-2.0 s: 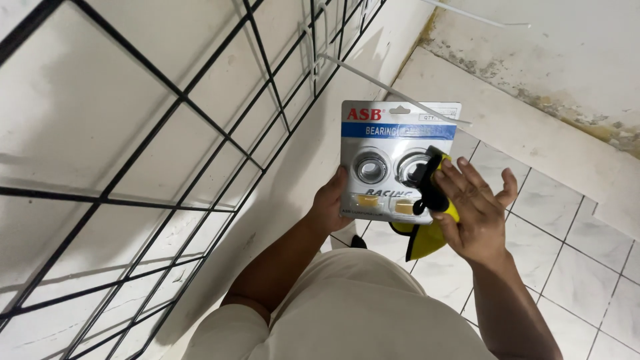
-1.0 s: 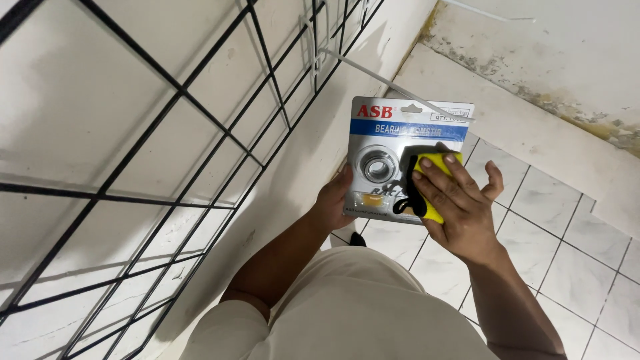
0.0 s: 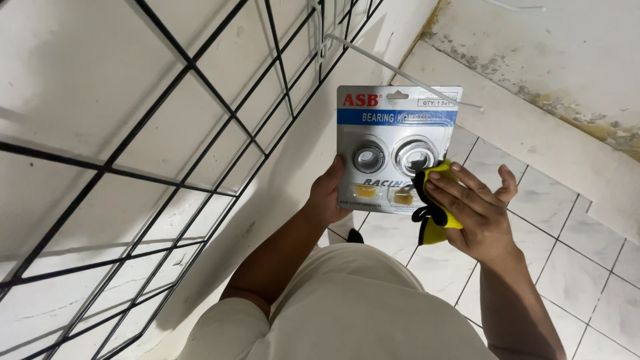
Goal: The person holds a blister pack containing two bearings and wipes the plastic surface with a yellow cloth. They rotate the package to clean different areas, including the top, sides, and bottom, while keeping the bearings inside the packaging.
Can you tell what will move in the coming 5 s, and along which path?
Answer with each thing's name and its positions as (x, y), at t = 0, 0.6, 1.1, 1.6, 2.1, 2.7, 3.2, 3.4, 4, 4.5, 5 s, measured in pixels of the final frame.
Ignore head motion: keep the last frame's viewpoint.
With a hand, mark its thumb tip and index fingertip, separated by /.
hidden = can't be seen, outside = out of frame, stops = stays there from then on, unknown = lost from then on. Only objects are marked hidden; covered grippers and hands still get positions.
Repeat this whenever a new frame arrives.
yellow cloth with black trim: (436, 202) (442, 196) (442, 188) (434, 175) (432, 182) (444, 193) (447, 186) (444, 184) (437, 174) (429, 180) (432, 187)
left hand: (336, 159)/(365, 152) (343, 164)/(369, 154) (344, 163)/(370, 155) (349, 153)/(380, 157) (343, 154)/(372, 153) (344, 156)/(370, 150) (347, 159)/(371, 152) (346, 161)/(372, 153) (346, 163)/(371, 153) (346, 161)/(368, 152) (346, 157)/(372, 154)
right hand: (442, 209)/(426, 190) (446, 194)/(438, 173) (442, 190)/(435, 163) (424, 186)/(420, 165) (421, 196)/(413, 181) (439, 195)/(434, 177) (443, 185)/(440, 159) (435, 189)/(436, 160) (429, 187)/(427, 156) (422, 185)/(408, 171) (431, 181)/(418, 164)

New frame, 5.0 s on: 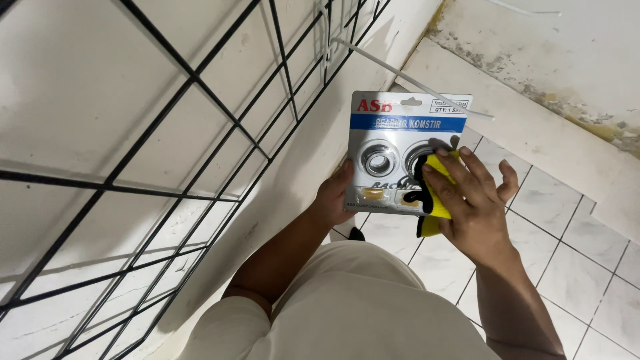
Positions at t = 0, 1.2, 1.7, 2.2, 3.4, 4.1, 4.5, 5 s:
ASB bearing blister pack: (403, 154) (405, 154) (405, 154) (405, 156) (408, 155) (410, 154) (410, 152) (417, 154)
yellow cloth with black trim: (435, 191) (438, 188) (435, 191) (429, 197) (428, 202) (437, 208) (485, 192) (407, 182)
left hand: (349, 160)/(375, 156) (359, 177)/(378, 156) (355, 170)/(377, 160) (351, 167)/(374, 156) (354, 165)/(377, 158) (366, 164)/(384, 159) (361, 172)/(375, 164) (373, 192)/(378, 169)
right hand: (434, 185)/(421, 168) (435, 193)/(433, 167) (439, 193)/(431, 162) (434, 196)/(431, 167) (435, 195)/(434, 166) (438, 187)/(433, 179) (522, 187)/(515, 170) (402, 196)/(400, 165)

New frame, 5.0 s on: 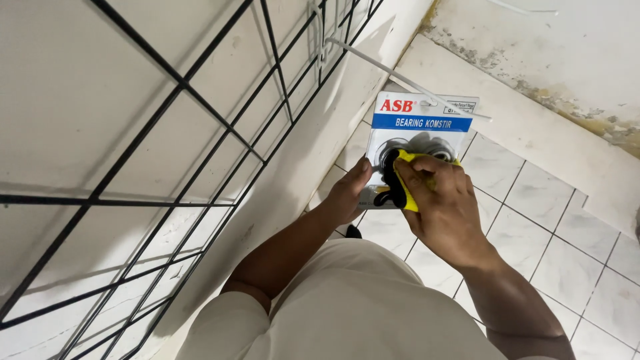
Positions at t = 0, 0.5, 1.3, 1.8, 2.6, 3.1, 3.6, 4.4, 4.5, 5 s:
ASB bearing blister pack: (415, 153) (413, 153) (413, 153) (414, 161) (419, 161) (415, 157) (422, 161) (417, 158) (419, 159) (426, 165)
yellow cloth with black trim: (405, 181) (399, 186) (403, 185) (403, 197) (406, 193) (417, 196) (410, 192) (417, 192) (416, 188) (411, 185)
left hand: (371, 192)/(376, 169) (371, 170)/(382, 145) (367, 173)/(378, 150) (375, 194)/(376, 171) (370, 175)/(372, 158) (365, 176)/(373, 156) (383, 213)/(377, 174) (376, 216)/(367, 170) (381, 212)/(371, 166) (385, 163)/(381, 153)
right hand: (401, 195)/(398, 165) (400, 198)/(399, 165) (399, 197)/(395, 168) (405, 198)/(402, 175) (405, 194)/(393, 175) (417, 199)/(401, 183) (408, 191)/(402, 167) (416, 198)/(402, 175) (412, 199)/(410, 171) (392, 194)/(398, 152)

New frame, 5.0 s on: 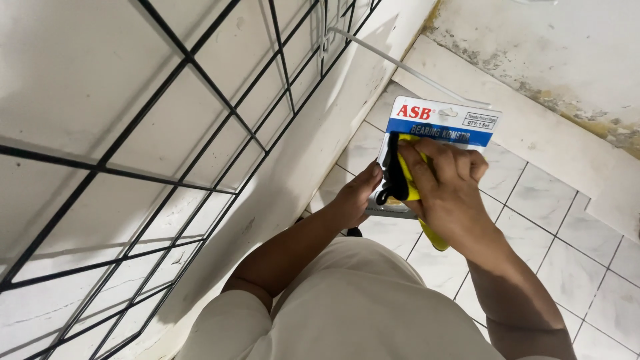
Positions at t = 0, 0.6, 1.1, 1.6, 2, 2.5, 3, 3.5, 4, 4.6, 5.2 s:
ASB bearing blister pack: (427, 160) (428, 161) (424, 159) (421, 153) (425, 163) (421, 162) (416, 158) (414, 155) (419, 160) (425, 161) (425, 163)
yellow cloth with black trim: (412, 178) (416, 180) (414, 174) (415, 169) (436, 182) (423, 182) (415, 177) (421, 171) (417, 167) (421, 170) (416, 171)
left hand: (386, 157)/(383, 148) (383, 193)/(390, 164) (374, 171)/(379, 153) (374, 166)/(382, 146) (371, 175)/(389, 161) (366, 173)/(386, 159) (355, 168)/(364, 159) (372, 205)/(364, 162) (370, 198)/(360, 161) (363, 173)/(376, 160) (382, 205)/(375, 159)
right hand: (392, 187)/(400, 144) (391, 180)/(387, 159) (407, 182)/(413, 144) (409, 188)/(406, 143) (385, 183)/(382, 167) (392, 187)/(379, 164) (414, 180)/(409, 151) (405, 176)/(409, 148) (391, 186)/(375, 160) (382, 185)/(380, 165) (382, 191)/(398, 149)

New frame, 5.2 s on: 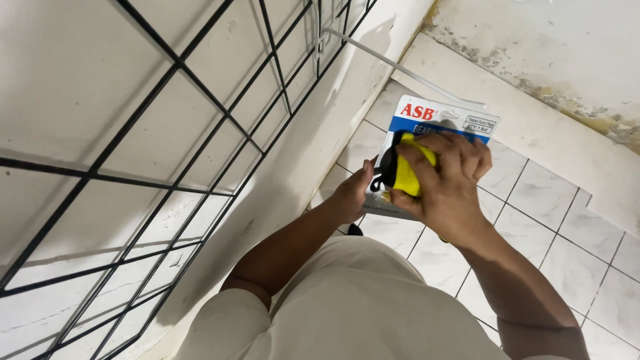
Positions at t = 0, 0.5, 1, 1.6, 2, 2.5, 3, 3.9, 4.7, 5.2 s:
ASB bearing blister pack: (425, 160) (428, 161) (426, 161) (420, 156) (413, 151) (414, 153) (412, 147) (413, 155) (406, 144) (406, 142)
yellow cloth with black trim: (415, 167) (418, 169) (420, 173) (415, 165) (424, 167) (427, 170) (438, 164) (429, 174) (455, 165) (455, 167)
left hand: (383, 202)/(375, 156) (375, 207)/(367, 167) (362, 161)/(386, 164) (370, 206)/(361, 165) (363, 160)/(375, 148) (368, 176)/(374, 157) (370, 178)/(362, 152) (352, 161)/(376, 162) (347, 148)/(376, 138) (345, 137)/(378, 138)
right hand: (382, 188)/(397, 145) (382, 185)/(389, 160) (383, 189)/(384, 179) (390, 183)/(408, 139) (408, 170)/(417, 146) (415, 166)/(424, 151) (423, 178)/(439, 135) (409, 188)/(422, 154) (452, 164)/(458, 148) (439, 166)/(449, 138)

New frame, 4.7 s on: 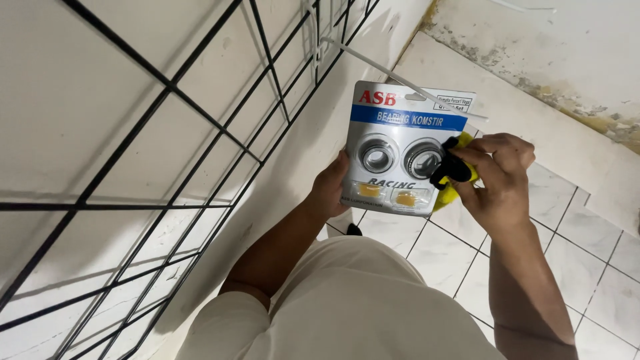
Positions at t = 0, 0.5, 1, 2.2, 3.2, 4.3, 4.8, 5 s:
ASB bearing blister pack: (402, 150) (403, 148) (402, 144) (410, 148) (405, 152) (406, 159) (407, 163) (403, 159)
yellow cloth with black trim: (452, 171) (451, 173) (438, 189) (433, 180) (446, 186) (446, 180) (458, 168) (449, 171)
left hand: (343, 155)/(372, 144) (341, 144)/(374, 144) (365, 164)/(372, 140) (386, 180)/(387, 171) (367, 174)/(370, 137) (374, 183)/(362, 128) (373, 183)/(361, 128) (369, 179)/(355, 125)
right hand: (449, 170)/(454, 155) (436, 173)/(446, 145) (440, 173)/(450, 153) (429, 164)/(456, 156) (443, 154)/(464, 138) (438, 156)/(446, 145) (455, 148)/(464, 141) (444, 150)/(451, 145)

